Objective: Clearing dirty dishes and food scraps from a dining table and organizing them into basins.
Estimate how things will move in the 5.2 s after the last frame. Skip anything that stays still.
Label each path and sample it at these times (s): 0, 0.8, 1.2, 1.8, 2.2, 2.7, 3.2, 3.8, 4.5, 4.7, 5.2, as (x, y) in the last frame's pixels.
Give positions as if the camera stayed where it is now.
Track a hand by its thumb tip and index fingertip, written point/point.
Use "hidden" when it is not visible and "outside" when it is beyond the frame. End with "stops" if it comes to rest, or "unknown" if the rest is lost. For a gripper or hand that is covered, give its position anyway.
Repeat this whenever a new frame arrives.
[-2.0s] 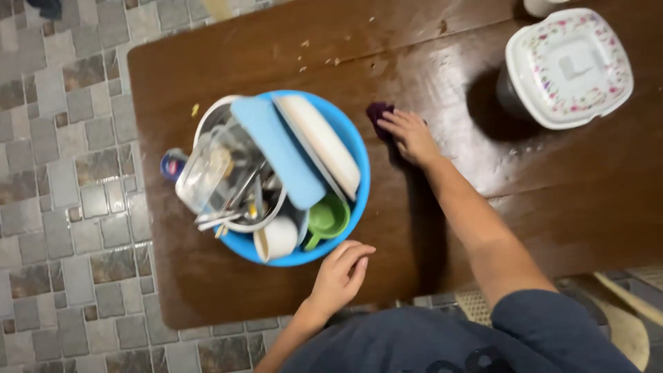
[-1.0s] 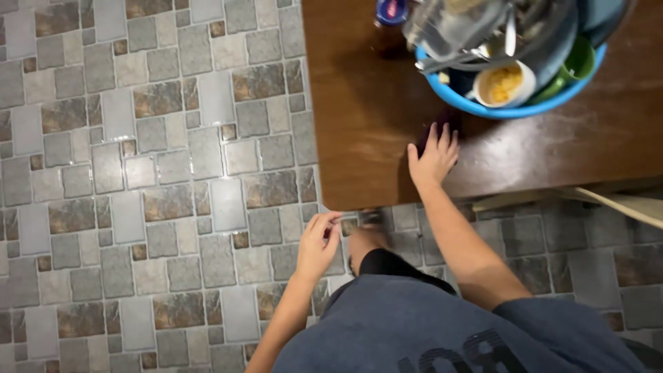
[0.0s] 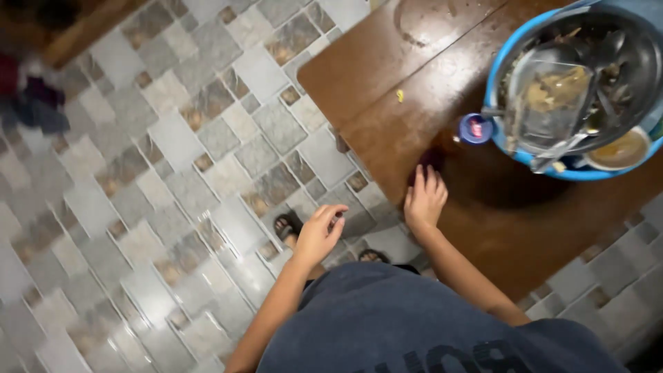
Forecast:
purple cloth: (431, 164) (356, 281) (265, 338) outside (223, 343) outside (231, 328) (119, 339) (136, 341) outside (237, 343)
left hand: (343, 220)/(345, 209) (73, 300)/(86, 295) outside outside outside outside (58, 351)/(65, 365) (75, 347)/(77, 361) outside (85, 370)/outside (102, 362)/outside
right hand: (409, 187)/(419, 165) (247, 282)/(265, 300) outside outside outside outside (118, 367)/outside outside outside outside outside

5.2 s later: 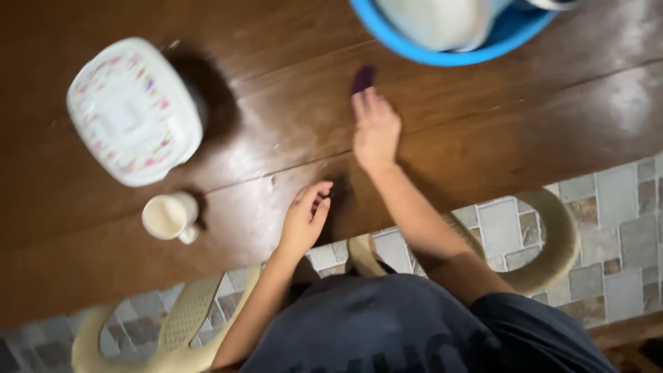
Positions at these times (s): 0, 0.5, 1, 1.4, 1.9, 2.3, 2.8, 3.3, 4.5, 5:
purple cloth: (364, 81) (307, 155) (307, 155) (307, 155) (307, 155) (307, 155) (307, 155) (358, 126) (275, 158) (304, 70)
white floral lid: (134, 112) (134, 112) (95, 128) (128, 99) (139, 84) (229, 85) (254, 88) stops
small metal pot: (201, 109) (177, 128) (158, 145) (144, 156) (133, 125) (214, 139) hidden hidden hidden hidden
white mug: (170, 217) (170, 217) (170, 217) (170, 217) (170, 217) (170, 217) (170, 217) (124, 233) (111, 245) (107, 249)
left hand: (327, 202)/(329, 186) (136, 185)/(110, 178) (69, 156)/(82, 141) (34, 148)/(54, 122) (100, 151)/(95, 134) (149, 132)/(184, 116) (129, 218)/(116, 206) (142, 255)/(150, 250) (113, 270)/(126, 272) (111, 276)/(124, 275)
right hand: (362, 123)/(360, 94) (247, 136)/(249, 108) (151, 113)/(156, 105) (188, 85)/(171, 82) (199, 84)/(178, 76) (283, 84)/(277, 76) (235, 190)/(236, 184) (260, 191)/(245, 178) (171, 242)/(165, 224) (186, 139)/(182, 122)

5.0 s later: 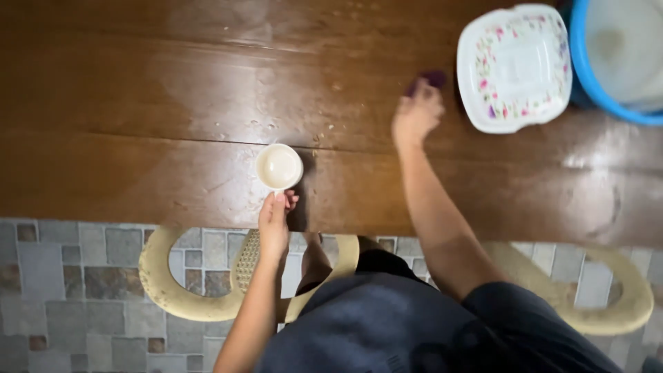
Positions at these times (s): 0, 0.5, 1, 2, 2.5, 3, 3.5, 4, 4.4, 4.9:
purple cloth: (428, 83) (400, 57) (282, 81) (262, 79) (305, 84) (212, 164) (356, 191) (332, 136) (406, 179) (475, 165)
white mug: (279, 167) (269, 169) (256, 171) (223, 207) (222, 213) (207, 237) (239, 204) (279, 167) (350, 152) (357, 154)
left hand: (279, 196)/(289, 200) (274, 196)/(285, 194) (264, 196)/(275, 188) (237, 232)/(247, 218) (236, 241)/(247, 228) (225, 264)/(238, 251) (251, 232)/(262, 221) (286, 197)/(297, 197) (349, 178)/(357, 179) (400, 245)/(407, 251)
right hand: (413, 96)/(424, 80) (408, 51)/(404, 29) (293, 89)/(277, 83) (248, 91)/(231, 100) (296, 74)/(279, 61) (185, 198)/(178, 203) (349, 190)/(348, 198) (337, 155)/(316, 163) (433, 188)/(416, 191) (472, 198)/(483, 173)

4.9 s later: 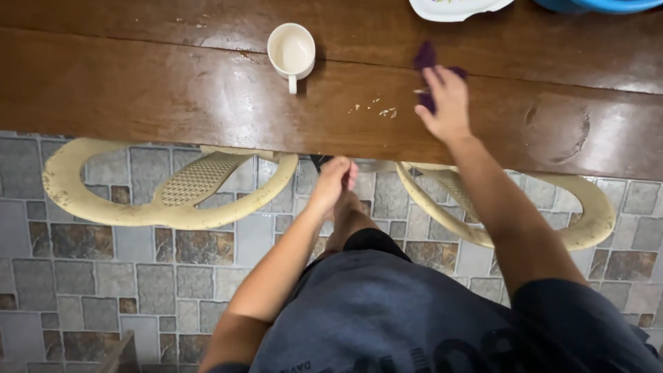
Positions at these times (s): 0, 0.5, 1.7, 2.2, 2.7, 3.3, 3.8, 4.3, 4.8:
purple cloth: (431, 79) (390, 90) (356, 166) (479, 151) (650, 92) (643, 76) (639, 83) (644, 125) (611, 127)
blue basin of dishes: (606, 5) (606, 5) (606, 5) (606, 5) (606, 5) (606, 5) outside (633, 3) (625, 20)
left hand: (346, 162)/(353, 169) (349, 159)/(365, 159) (343, 156)/(355, 159) (425, 133)/(440, 134) (587, 2)/(596, 2) (548, 7)/(558, 16) (594, 21)/(593, 24) (558, 100)/(554, 101) (535, 116)/(530, 116)
right hand: (421, 105)/(430, 71) (397, 90)/(392, 74) (361, 172)/(355, 165) (480, 161)/(489, 147) outside outside outside outside (639, 101)/(644, 89)

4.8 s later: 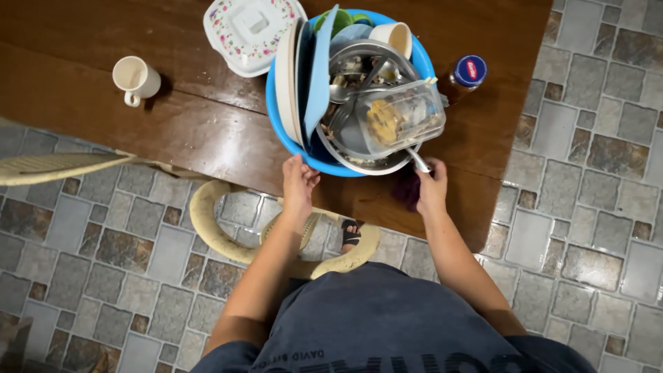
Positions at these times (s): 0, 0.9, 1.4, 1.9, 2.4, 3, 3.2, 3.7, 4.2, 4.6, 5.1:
white mug: (136, 78) (136, 78) (158, 85) (288, 182) (314, 180) (413, 151) (452, 101) (442, 41) (457, 27) (436, 40) (413, 37)
steel bowl with scraps and utensils: (375, 109) (375, 109) (375, 109) (375, 109) (375, 109) (375, 109) (375, 109) (376, 113) (378, 116) (377, 123) (376, 117)
left hand: (296, 156)/(302, 158) (152, 109)/(142, 109) (159, 104)/(171, 112) (274, 189)/(278, 199) (295, 188)/(294, 198) (380, 179)/(383, 168) (393, 150)/(387, 130) (357, 164)/(333, 154) (350, 167)/(347, 156) (341, 175)/(341, 169) (339, 168)/(341, 163)
right hand: (416, 168)/(423, 160) (274, 172)/(273, 167) (283, 184)/(285, 177) (331, 203)/(340, 188) (317, 210)/(348, 172) (435, 178)/(427, 142) (467, 127)/(485, 87) (435, 51)/(440, 26) (446, 41)/(454, 12) (422, 66)/(433, 26) (425, 90)/(417, 56)

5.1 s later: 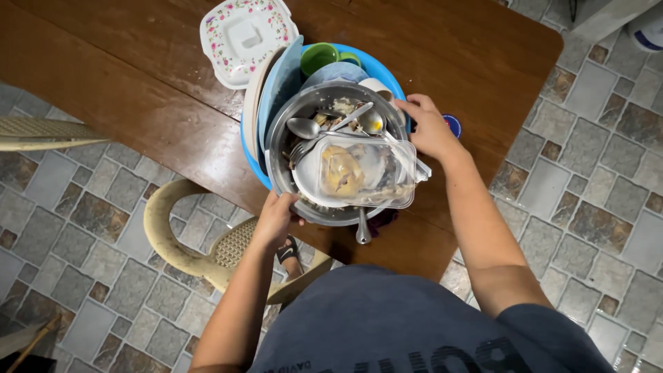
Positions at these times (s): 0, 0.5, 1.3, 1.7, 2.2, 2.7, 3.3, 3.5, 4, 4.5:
white mug: (377, 90) (366, 106) stops
blue basin of dishes: (323, 122) (323, 122) (323, 122) (323, 122) (323, 122) (323, 122) (323, 122) (323, 123) (324, 116) (299, 129)
steel bowl with scraps and utensils: (339, 153) (341, 157) (341, 152) (348, 146) (354, 142) (356, 143) (366, 167) (402, 191) (443, 243) (434, 209)
left hand: (294, 195)/(298, 189) (293, 192)/(298, 190) (289, 177)/(277, 171) (290, 176)/(283, 173) (316, 182)/(295, 160) (324, 201)/(295, 166) (282, 209)/(273, 184) (312, 214)/(308, 193) (307, 209)/(306, 196) (263, 194)/(254, 191)
right hand: (395, 136)/(393, 101) (388, 133)/(387, 111) (391, 145)/(388, 129) (398, 147)/(399, 123) (399, 168)/(413, 146) (396, 176)/(412, 151) (413, 199)/(421, 172) (440, 238)/(453, 213) (466, 294)/(484, 277) (462, 242)/(468, 237)

